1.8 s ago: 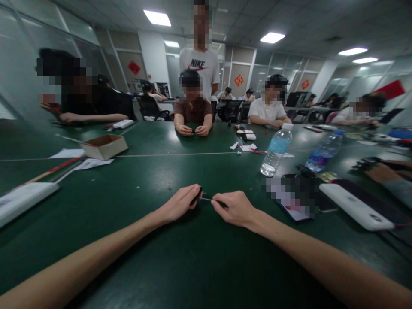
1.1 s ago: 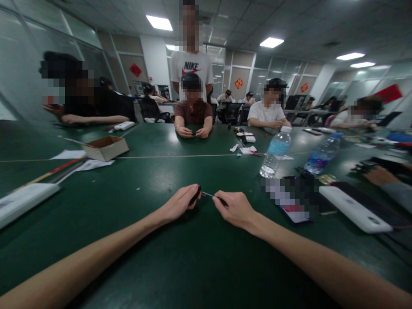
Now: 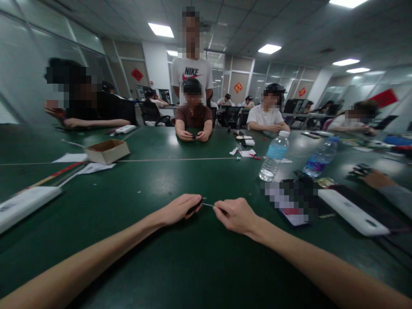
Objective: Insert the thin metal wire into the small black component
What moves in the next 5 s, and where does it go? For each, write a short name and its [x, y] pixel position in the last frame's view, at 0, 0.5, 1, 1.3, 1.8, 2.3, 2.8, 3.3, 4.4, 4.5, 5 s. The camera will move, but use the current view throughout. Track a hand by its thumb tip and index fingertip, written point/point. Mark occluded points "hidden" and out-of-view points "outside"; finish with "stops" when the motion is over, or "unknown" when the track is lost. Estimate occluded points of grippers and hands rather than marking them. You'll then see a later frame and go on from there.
small black component: [196, 205] [194, 205] [196, 205] [193, 211] [196, 204] [185, 188] [176, 185] [181, 187] [192, 189] stops
thin metal tool with black handle: [216, 207] [215, 208] [216, 206] [215, 212] [216, 205] [220, 203] [188, 206] [202, 190] [204, 187] stops
left hand: [201, 195]/[198, 212] [201, 195]/[197, 212] [202, 195]/[199, 212] [203, 202]/[197, 217] [202, 194]/[199, 211] [186, 179]/[191, 191] [174, 175]/[181, 184] [179, 176]/[187, 186] [195, 188]/[197, 193] stops
right hand: [217, 210]/[218, 212] [216, 210]/[217, 213] [217, 209]/[218, 211] [217, 214]/[217, 215] [217, 209]/[218, 211] [218, 206]/[219, 209] [185, 213]/[187, 207] [194, 193]/[195, 200] [197, 191]/[198, 193] stops

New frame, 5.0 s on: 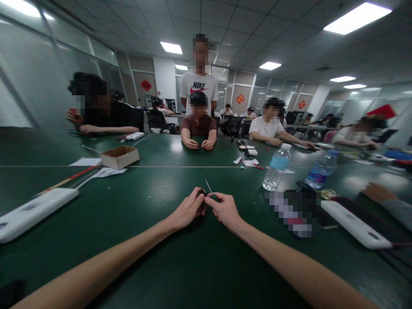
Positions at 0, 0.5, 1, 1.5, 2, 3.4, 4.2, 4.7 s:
small black component: [202, 195] [198, 203] [197, 208] [199, 212] [199, 201] [200, 203] [201, 204] [201, 209]
thin metal tool with black handle: [212, 194] [205, 207] [204, 214] [211, 200] [219, 197] [222, 205] [222, 205] [221, 208]
left hand: [206, 196]/[208, 198] [203, 196]/[206, 202] [204, 202]/[198, 210] [207, 204]/[207, 208] [204, 195]/[206, 198] [203, 193]/[210, 201] [205, 195]/[210, 203] [207, 199]/[208, 209]
right hand: [206, 198]/[206, 200] [204, 211]/[200, 206] [206, 216]/[201, 209] [202, 212]/[208, 207] [216, 201]/[216, 200] [221, 206]/[220, 207] [221, 206]/[218, 203] [222, 210]/[219, 209]

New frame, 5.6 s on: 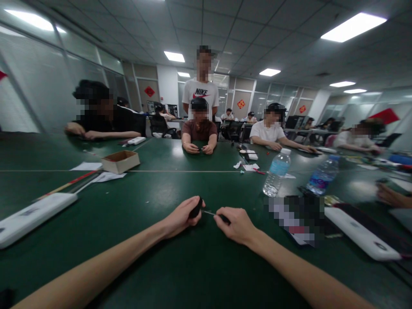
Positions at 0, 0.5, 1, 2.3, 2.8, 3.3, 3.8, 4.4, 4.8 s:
left hand: [198, 197]/[205, 206] [199, 199]/[205, 202] [201, 202]/[206, 202] [203, 205]/[206, 199] [204, 208]/[206, 200] stops

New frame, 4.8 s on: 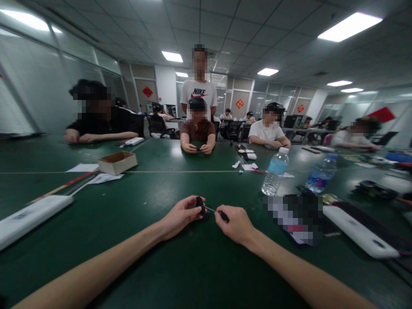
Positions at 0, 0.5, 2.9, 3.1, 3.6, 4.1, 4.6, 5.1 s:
small black component: [200, 205] [200, 204] [214, 215] [214, 215] [214, 215] [212, 216] [209, 218] [206, 223]
thin metal tool with black handle: [220, 214] [220, 213] [218, 220] [220, 221] [219, 221] [227, 203] [218, 217] [216, 219]
right hand: [218, 214]/[217, 216] [217, 214]/[217, 216] [215, 225]/[214, 219] [215, 225]/[214, 219] [215, 224]/[214, 218] [221, 206]/[222, 207] [211, 220]/[213, 228] [209, 222]/[209, 231]

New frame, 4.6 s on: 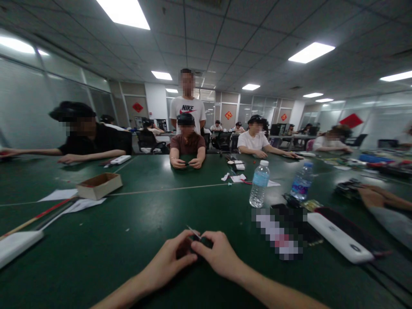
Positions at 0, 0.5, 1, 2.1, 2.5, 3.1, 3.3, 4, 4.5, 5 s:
small black component: [192, 241] [189, 247] [180, 253] [171, 264] [172, 269] [174, 266] [176, 262] [175, 271] [174, 272] [174, 276]
thin metal tool with black handle: [202, 239] [200, 242] [202, 240] [205, 256] [207, 255] [201, 275] [202, 272] [203, 276] [204, 278] [205, 279]
left hand: [195, 256]/[200, 236] [192, 254]/[198, 237] [182, 245]/[193, 240] [172, 257]/[175, 248] [167, 264]/[173, 251] [175, 262]/[181, 253] [178, 262]/[183, 253] [181, 267]/[183, 262] [182, 265]/[182, 262] [184, 274]/[183, 262]
right hand: [194, 244]/[198, 251] [192, 246]/[193, 255] [199, 242]/[195, 244] [210, 264]/[206, 247] [210, 265]/[206, 249] [198, 283]/[203, 270] [199, 285]/[205, 271] [198, 292]/[208, 274] stops

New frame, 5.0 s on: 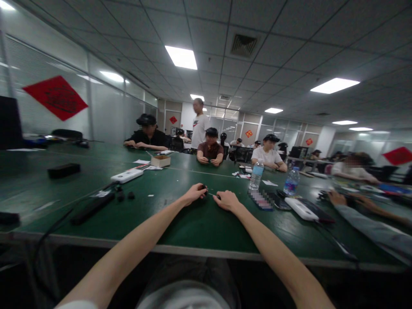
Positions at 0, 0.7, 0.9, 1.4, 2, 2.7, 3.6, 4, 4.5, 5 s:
thin metal tool with black handle: [217, 196] [215, 194] [214, 196] [215, 196] [226, 190] [221, 197] [220, 195] stops
right hand: [214, 197]/[219, 199] [216, 198]/[215, 197] [213, 198]/[215, 198] [211, 197]/[219, 201] [224, 188]/[228, 196] [215, 197]/[225, 200] [218, 196]/[220, 197] [220, 198]/[219, 198] stops

